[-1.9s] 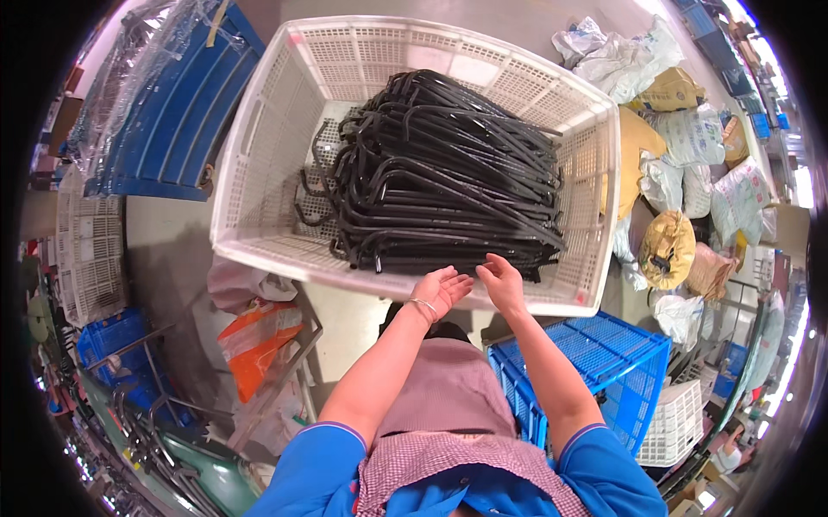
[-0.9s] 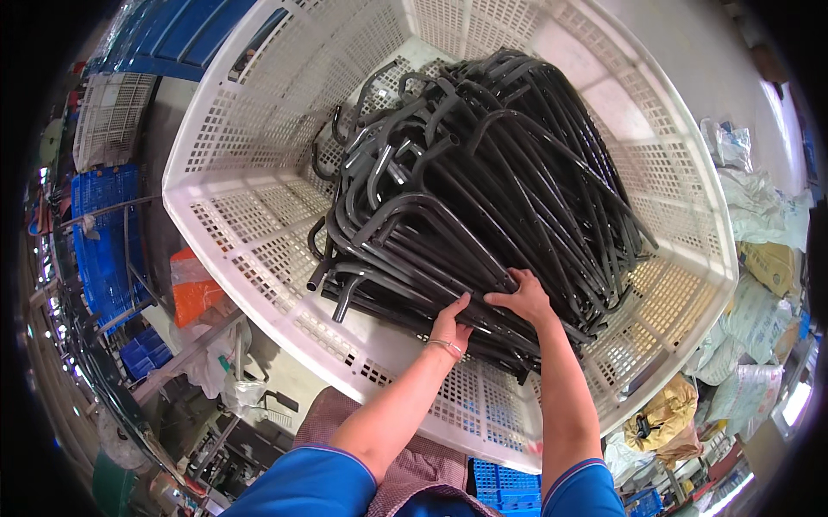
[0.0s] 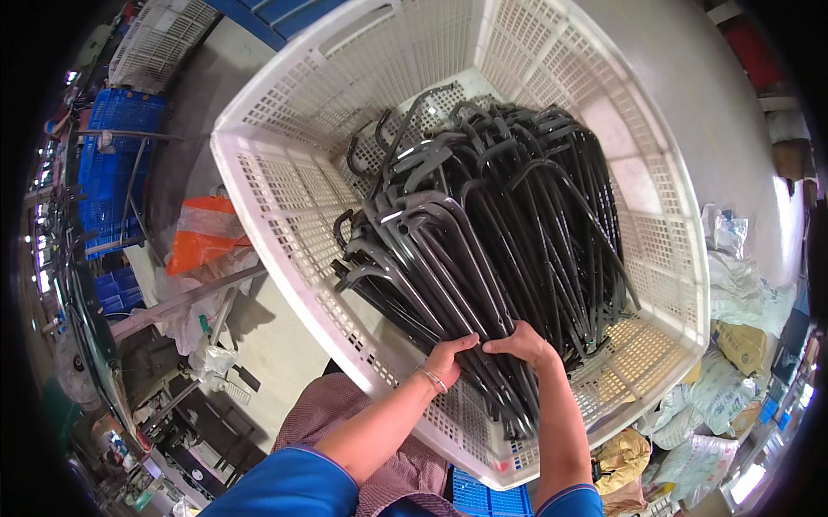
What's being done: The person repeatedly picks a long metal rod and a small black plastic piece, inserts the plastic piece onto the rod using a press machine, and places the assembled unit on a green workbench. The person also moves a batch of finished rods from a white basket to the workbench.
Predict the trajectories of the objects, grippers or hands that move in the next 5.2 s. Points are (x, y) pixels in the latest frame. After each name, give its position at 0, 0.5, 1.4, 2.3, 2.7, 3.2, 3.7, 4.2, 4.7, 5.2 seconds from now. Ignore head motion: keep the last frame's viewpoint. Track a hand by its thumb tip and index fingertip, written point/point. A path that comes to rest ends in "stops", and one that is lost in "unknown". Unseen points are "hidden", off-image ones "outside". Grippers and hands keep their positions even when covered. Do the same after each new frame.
bundle of bent black metal rods: (455, 295) (496, 337) hidden (103, 365) (97, 354) (83, 328) (87, 339) (87, 348) (87, 378) (87, 378)
bent black metal rod: hidden hidden hidden hidden hidden hidden hidden (115, 387) (154, 433) (189, 456)
left hand: (474, 336)/(480, 329) (503, 458)/(524, 416) unknown
right hand: (485, 351)/(491, 330) (523, 457)/(523, 407) unknown

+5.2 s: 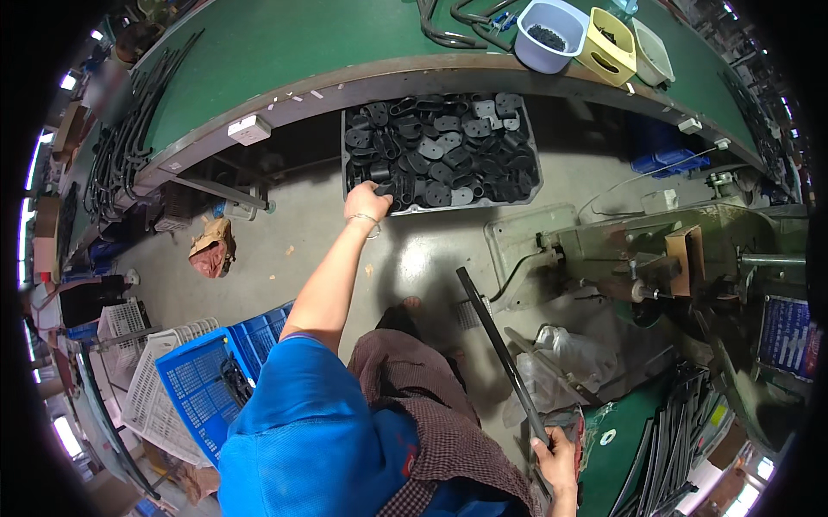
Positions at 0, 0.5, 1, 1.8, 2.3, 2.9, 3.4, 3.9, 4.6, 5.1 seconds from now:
bent black metal rod: (510, 367) (515, 355) (490, 349) (504, 335) (502, 344) (511, 338) (547, 334) (585, 294) (616, 290) (625, 290)
black plastic bracket: (383, 193) (394, 182) (459, 229) (482, 203) (483, 213) (516, 238) (530, 220) (586, 294) (618, 287) (625, 287)
left hand: (388, 199)/(374, 191) (381, 176)/(415, 174) (465, 256)/(497, 227) (471, 251)/(508, 232) (484, 244)/(532, 232) (553, 253)/(567, 222) (561, 226)/(570, 232) (617, 290)/(616, 296) (649, 274)/(648, 282) (659, 276)/(657, 281)
right hand: (532, 442)/(541, 439) (510, 442)/(513, 436) (506, 459)/(518, 440) (508, 452)/(510, 436) (503, 456)/(510, 438) (503, 449)/(519, 427) (554, 432)/(563, 416) (593, 371)/(607, 357) (623, 366)/(638, 350) (633, 362)/(647, 348)

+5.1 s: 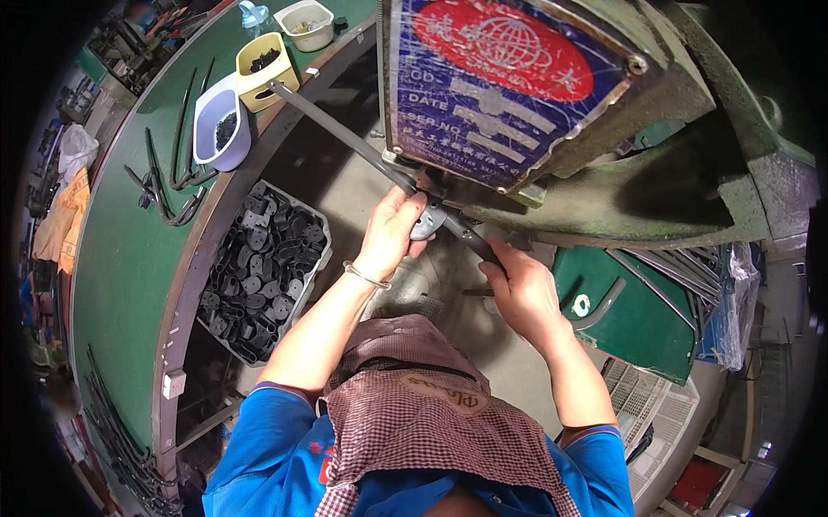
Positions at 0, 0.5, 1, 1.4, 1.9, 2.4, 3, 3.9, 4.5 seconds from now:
bent black metal rod: (440, 216) (446, 214) (446, 200) (446, 209) (431, 208) (431, 209) (454, 223) (632, 298) (632, 298)
bent black metal rod: hidden hidden hidden hidden hidden hidden hidden (650, 290) (677, 303)
black plastic bracket: (427, 222) (430, 222) (433, 215) (431, 221) (429, 225) (427, 226) (426, 224) (650, 334) (650, 334)
left hand: (421, 195)/(435, 192) (422, 192)/(423, 203) outside/(599, 485) outside (336, 305)/(357, 272) (336, 246)/(337, 226) (381, 105)/(389, 91) (406, 104)/(411, 101) (407, 104)/(412, 100)
right hand: (489, 268)/(493, 240) (490, 260)/(491, 251) (499, 255)/(504, 227) (488, 249)/(500, 219) (487, 257)/(498, 235) (484, 258)/(497, 263) (484, 263)/(496, 250) (657, 340)/(653, 326) (697, 321)/(699, 315)

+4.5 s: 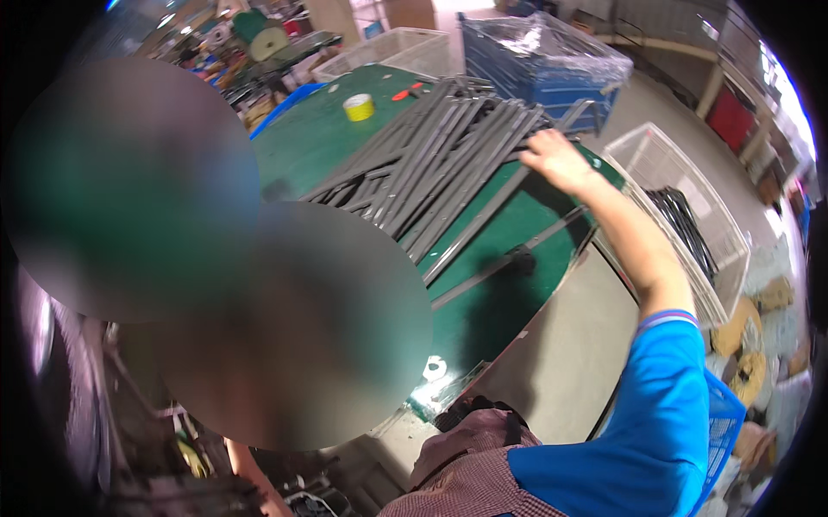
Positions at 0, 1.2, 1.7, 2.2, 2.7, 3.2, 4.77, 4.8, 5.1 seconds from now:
bent black metal rod: (498, 200) (422, 436) (387, 457) (373, 488) (368, 493) (362, 504) (311, 501) stops
black plastic bracket: hidden hidden hidden outside outside outside outside outside (295, 514)
left hand: (233, 403)/(231, 396) (275, 481)/(280, 478) outside outside outside outside outside/(287, 506) outside/(288, 505) (272, 512)/(284, 501)
right hand: (535, 167)/(530, 160) (479, 384)/(473, 376) (463, 425)/(454, 419) (435, 479)/(427, 471) (443, 486)/(423, 474) (454, 468)/(430, 464) (367, 503)/(350, 492) stops

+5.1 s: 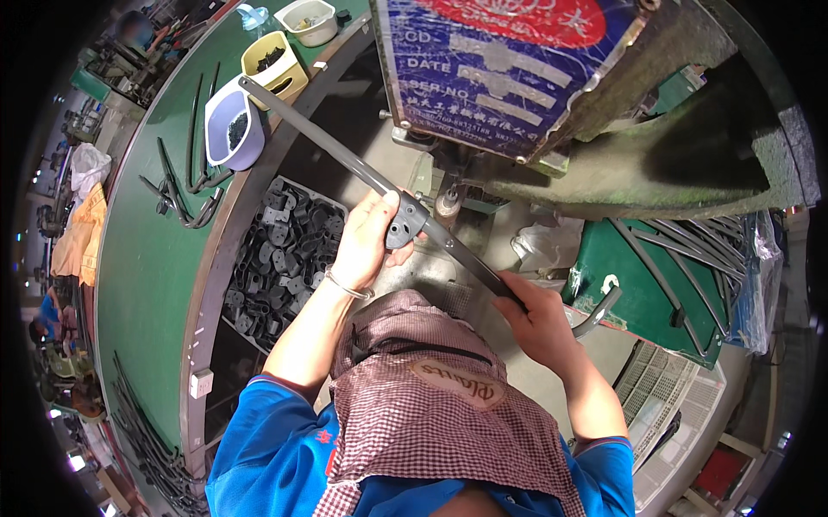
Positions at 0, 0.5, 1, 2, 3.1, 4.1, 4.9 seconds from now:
bent black metal rod: (430, 226) (462, 205) (467, 208) (468, 213) (628, 303) (635, 281) (635, 281)
bent black metal rod: hidden hidden hidden hidden (704, 290) (708, 290) (611, 308)
black plastic bracket: (405, 222) (445, 204) (448, 205) (441, 206) (642, 329) (657, 324) (657, 324)
left hand: (388, 192)/(411, 201) (440, 171)/(452, 174) (446, 170)/(452, 186) (429, 202)/(423, 198) (409, 72)/(413, 77) (397, 99)/(397, 94) (434, 106)/(436, 102)
right hand: (498, 304)/(496, 277) (524, 293)/(527, 265) (521, 287)/(522, 269) (515, 284)/(526, 263) (647, 346)/(654, 336) (733, 318)/(735, 314) (645, 339)/(644, 320)

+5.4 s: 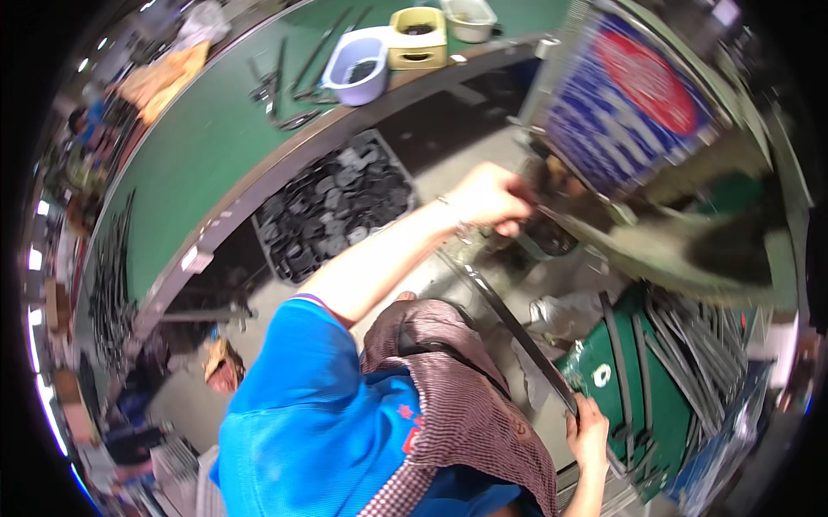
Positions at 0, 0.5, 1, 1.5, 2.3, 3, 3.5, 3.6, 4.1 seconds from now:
bent black metal rod: (530, 349) (499, 325) (447, 290) (430, 273) (449, 242) (470, 235) (520, 229) stops
black plastic bracket: hidden hidden (340, 203) (352, 163) (426, 170) (453, 227) (503, 220) (508, 222) (509, 229)
left hand: (529, 209)/(528, 215) (362, 214)/(358, 216) (338, 211)/(342, 193) (344, 155)/(358, 151) (421, 152)/(438, 153) (450, 209)/(459, 223) (506, 200)/(513, 212) (515, 201)/(523, 210) (516, 207)/(517, 223)
right hand: (572, 415)/(575, 397) (533, 388)/(540, 373) (479, 368)/(488, 357) (464, 365)/(476, 350) (457, 337)/(461, 318) (490, 335)/(503, 315) (527, 334)/(541, 313) (533, 333)/(548, 312) (528, 329)/(530, 319)

